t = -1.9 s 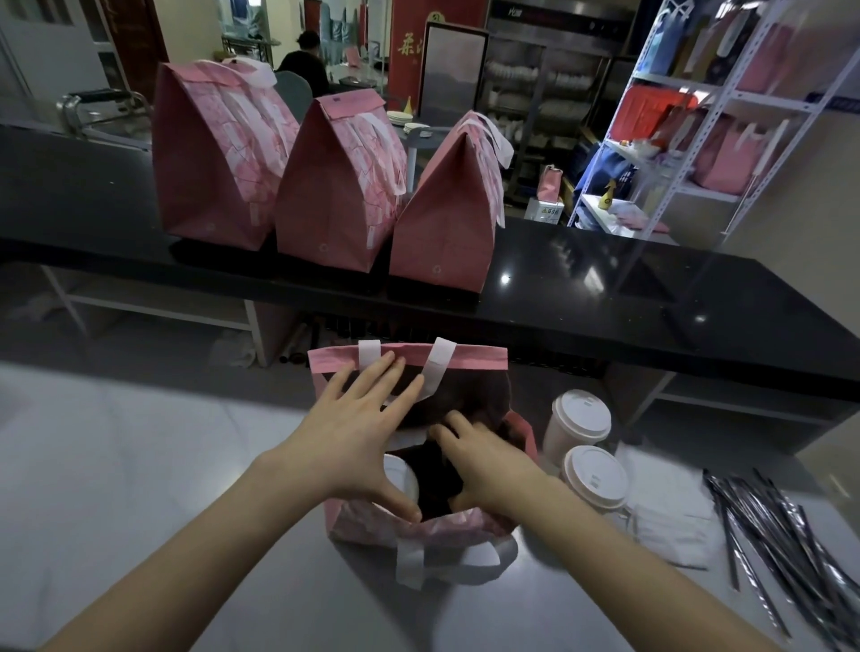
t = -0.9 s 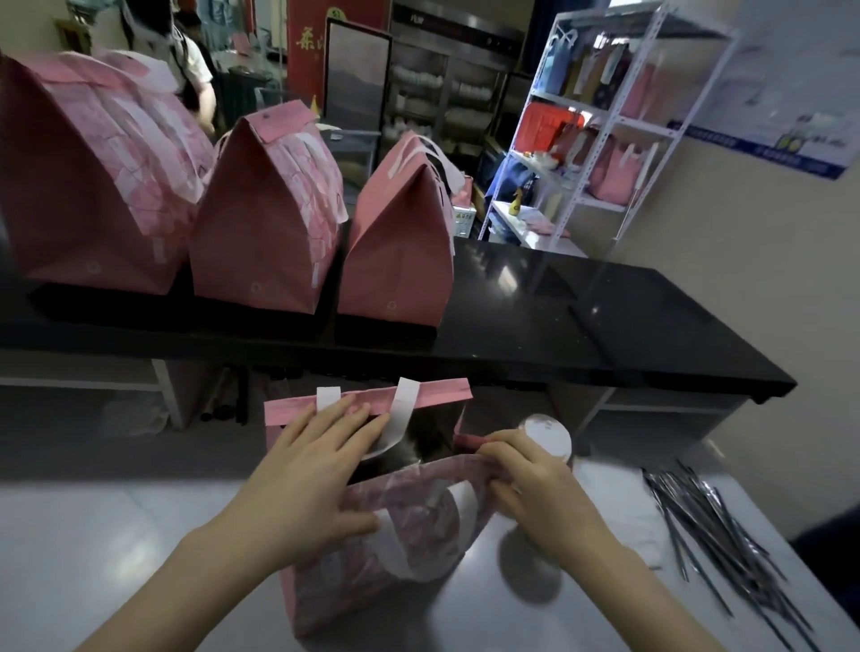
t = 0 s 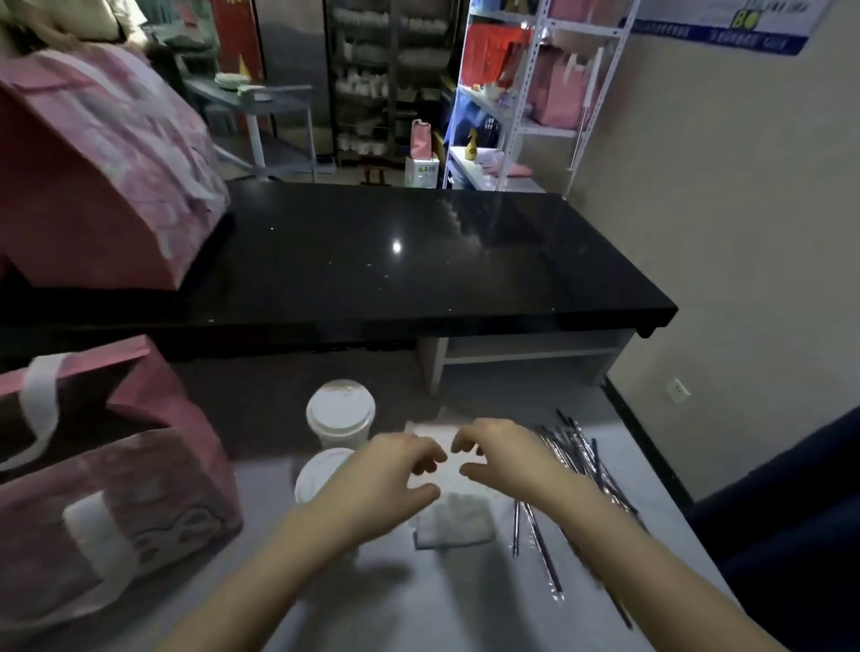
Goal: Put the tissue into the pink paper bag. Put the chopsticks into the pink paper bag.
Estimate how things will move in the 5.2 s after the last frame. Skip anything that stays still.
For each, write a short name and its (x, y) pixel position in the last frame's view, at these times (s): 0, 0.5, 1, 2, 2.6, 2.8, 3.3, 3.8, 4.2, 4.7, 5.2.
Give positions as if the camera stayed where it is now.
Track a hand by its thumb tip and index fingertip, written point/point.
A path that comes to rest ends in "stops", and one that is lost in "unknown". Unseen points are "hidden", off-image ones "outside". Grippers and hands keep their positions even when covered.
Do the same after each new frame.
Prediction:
pink patterned bag with white handles: (101, 484) (101, 484) (101, 484) (101, 484) (101, 484) (129, 491) (170, 498) (163, 500) (98, 486) stops
bunch of white tissues: (453, 491) (451, 479) (455, 466) (449, 450) (189, 359) outside outside outside hidden hidden hidden
left hand: (437, 482)/(447, 455) (437, 439)/(437, 425) (421, 435)/(430, 407) (435, 432)/(442, 415) (10, 392)/(0, 367) outside outside outside (116, 418)/(119, 404) (526, 476)/(538, 467) (554, 481)/(563, 481)
right hand: (459, 465)/(452, 445) (466, 497)/(460, 489) (478, 470)/(487, 462) (469, 461)/(459, 419) (226, 370)/(213, 353) (38, 355)/(8, 345) outside outside (260, 420)/(249, 409) (575, 497)/(576, 482) (604, 506)/(619, 494)

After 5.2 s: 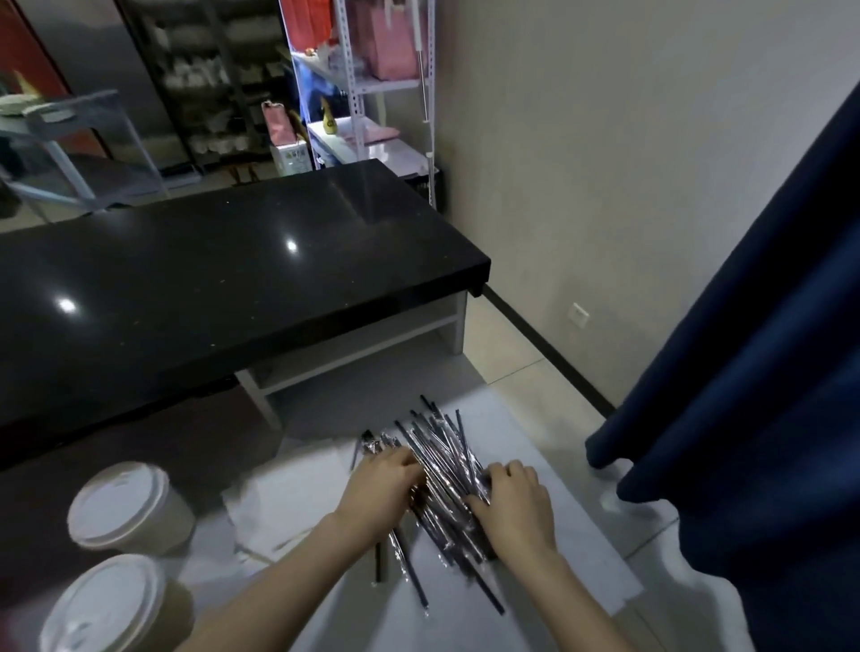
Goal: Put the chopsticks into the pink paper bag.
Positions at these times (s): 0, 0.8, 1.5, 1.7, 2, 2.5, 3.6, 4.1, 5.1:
wrapped dark chopsticks: hidden (460, 465) (191, 494) outside outside outside hidden hidden hidden
left hand: (409, 482)/(423, 475) (434, 460)/(427, 390) (138, 502)/(144, 467) outside outside outside outside outside outside
right hand: (464, 489)/(482, 468) (489, 486)/(489, 484) (254, 526)/(245, 515) outside outside outside outside outside outside

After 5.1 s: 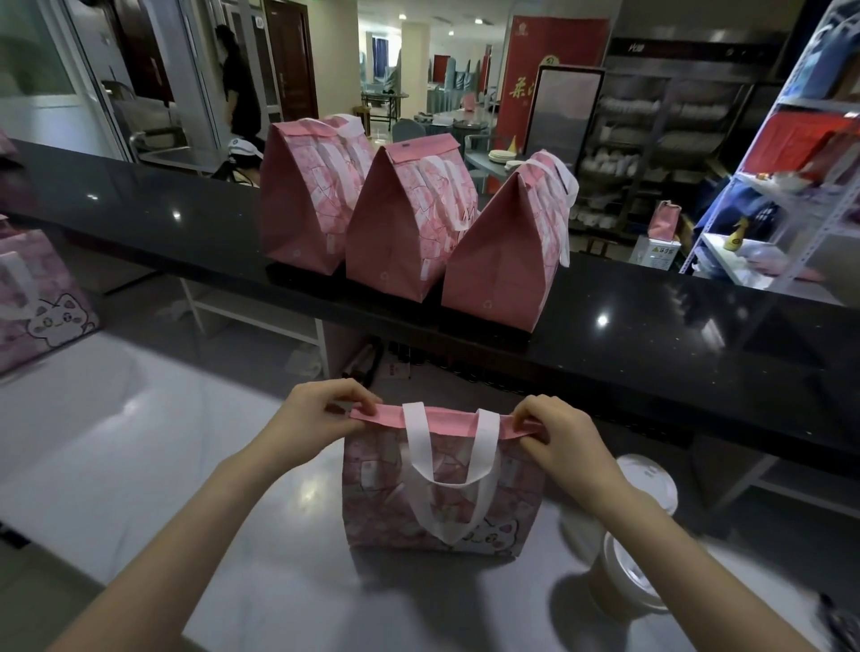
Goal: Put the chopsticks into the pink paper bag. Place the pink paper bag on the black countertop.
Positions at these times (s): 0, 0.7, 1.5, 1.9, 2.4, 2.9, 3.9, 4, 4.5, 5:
pink patterned bag with white handles: (441, 481) (444, 480) (445, 486) (443, 479) (418, 480) (399, 482) (235, 594) (191, 570) (39, 398) (43, 254)
left hand: (368, 424)/(375, 414) (381, 427)/(383, 411) (449, 425)/(453, 409) (429, 415)/(428, 393) (347, 433)/(347, 426) (312, 459)/(329, 449) outside/(110, 639) outside/(38, 628) outside outside
right hand: (519, 436)/(512, 426) (518, 438)/(511, 421) (453, 431)/(447, 417) (472, 406)/(467, 396) (493, 407)/(478, 405) (474, 483)/(483, 465) outside outside (22, 518)/(34, 431) (35, 343)/(52, 265)

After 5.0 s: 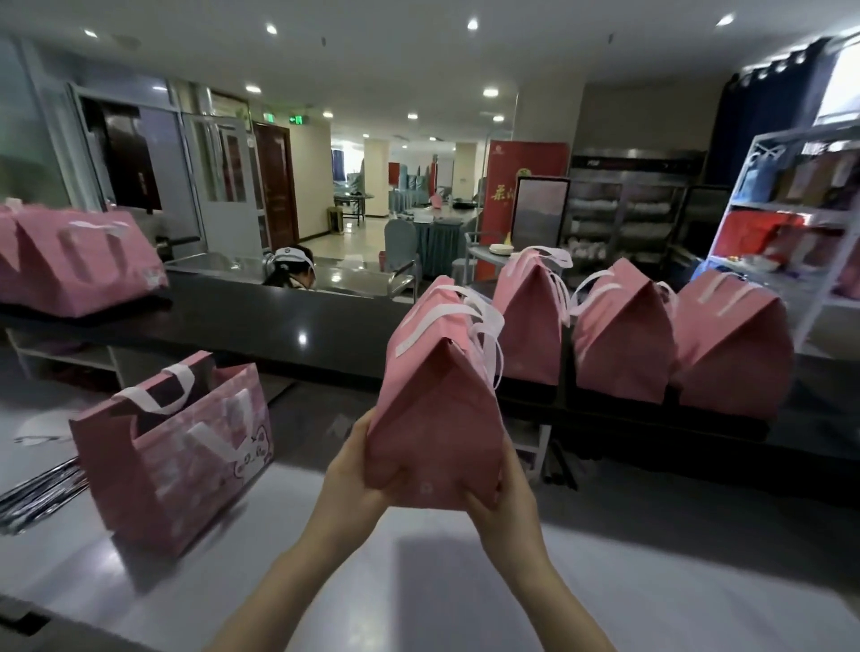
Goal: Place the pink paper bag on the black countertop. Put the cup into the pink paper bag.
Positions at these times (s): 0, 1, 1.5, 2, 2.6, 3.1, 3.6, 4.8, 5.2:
pink patterned bag with white handles: (437, 401) (437, 322) (437, 305) (431, 311) stops
pink patterned bag with white handles: (177, 454) (177, 454) (177, 454) (177, 454) (201, 464) (241, 461) (470, 506) (742, 564) (716, 553)
left hand: (416, 473)/(392, 405) (413, 363)/(403, 318) (412, 346)/(407, 304) (325, 379)/(323, 347) (155, 448)/(169, 431) (183, 444)/(188, 442) (418, 494)/(432, 482) (788, 551)/(815, 537) (812, 490)/(786, 453)
right hand: (461, 491)/(489, 413) (450, 373)/(466, 333) (450, 359)/(467, 323) (369, 372)/(364, 340) (223, 391)/(189, 390) (270, 420)/(257, 420) (532, 486)/(519, 485) outside outside

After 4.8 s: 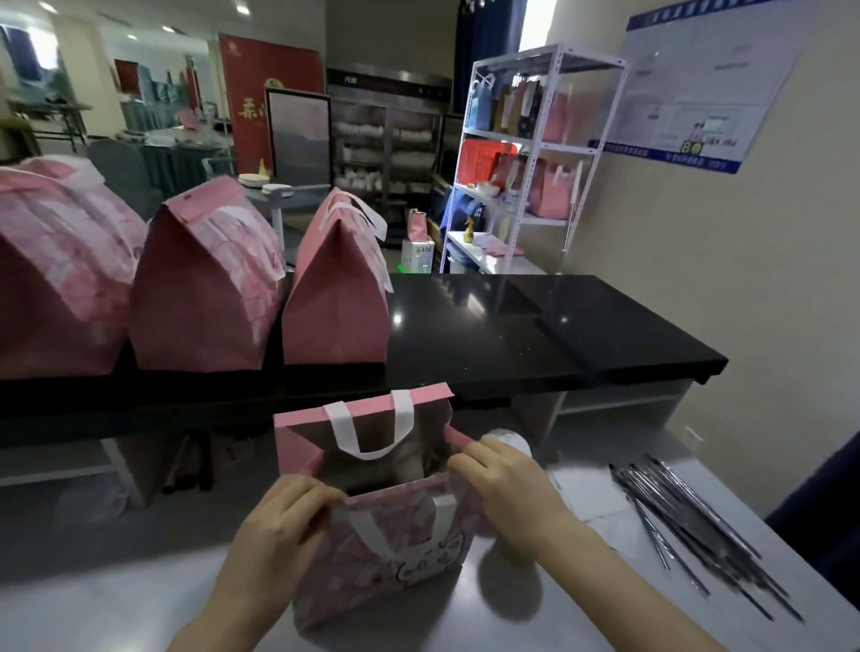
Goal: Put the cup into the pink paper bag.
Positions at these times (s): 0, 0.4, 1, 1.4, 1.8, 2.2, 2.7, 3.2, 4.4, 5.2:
pink patterned bag with white handles: (380, 508) (379, 499) (389, 518) (393, 525) (385, 521) (398, 542) (411, 543) (414, 547) (395, 520) (406, 526)
brown paper cup with white lid: (520, 517) (520, 517) (544, 519) (538, 407) (435, 528) (468, 557) (377, 552) (366, 575) (432, 561) (432, 561)
white paper cup with white lid: (507, 448) (507, 448) (507, 448) (507, 448) (507, 448) (507, 448) (507, 448) (507, 448) (507, 448) (495, 468)
left hand: (329, 534)/(345, 513) (333, 462)/(320, 419) (414, 543)/(379, 438) (411, 541)/(377, 441) (380, 558)/(374, 448) (386, 602)/(379, 460) outside/(372, 473) outside/(374, 478) (411, 532)/(393, 425) (447, 560)/(428, 439)
right hand: (485, 491)/(459, 478) (507, 491)/(497, 458) (552, 534)/(517, 484) (570, 443)/(515, 361) (440, 560)/(393, 499) (476, 600)/(435, 531) (384, 581)/(354, 510) (372, 608)/(334, 538) (487, 543)/(467, 515) (495, 471)/(486, 420)

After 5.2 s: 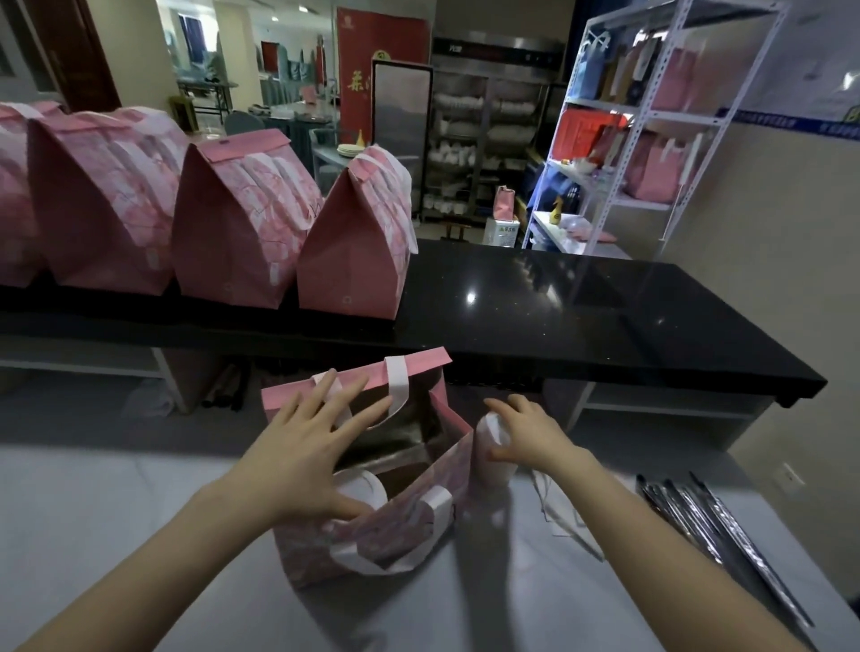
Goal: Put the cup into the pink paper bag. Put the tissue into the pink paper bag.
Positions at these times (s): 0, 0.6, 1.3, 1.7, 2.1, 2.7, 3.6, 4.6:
pink patterned bag with white handles: (376, 477) (379, 477) (379, 488) (384, 493) (389, 500) (379, 490) (380, 470) (382, 460)
white paper cup with white lid: (494, 448) (501, 361) (454, 444) (426, 479) (408, 493) (393, 489) hidden hidden
left hand: (378, 510)/(386, 392) (389, 509)/(396, 400) (370, 537)/(371, 397) (381, 571)/(370, 411) (390, 564)/(374, 413) (379, 521)/(361, 392) (363, 464)/(347, 361) (577, 485)/(560, 460)
right hand: (485, 448)/(489, 396) (501, 380)/(483, 317) (453, 466)/(417, 406) (422, 490)/(393, 441) (410, 509)/(392, 452) (394, 505)/(387, 451) (461, 464)/(454, 441) (595, 492)/(588, 453)

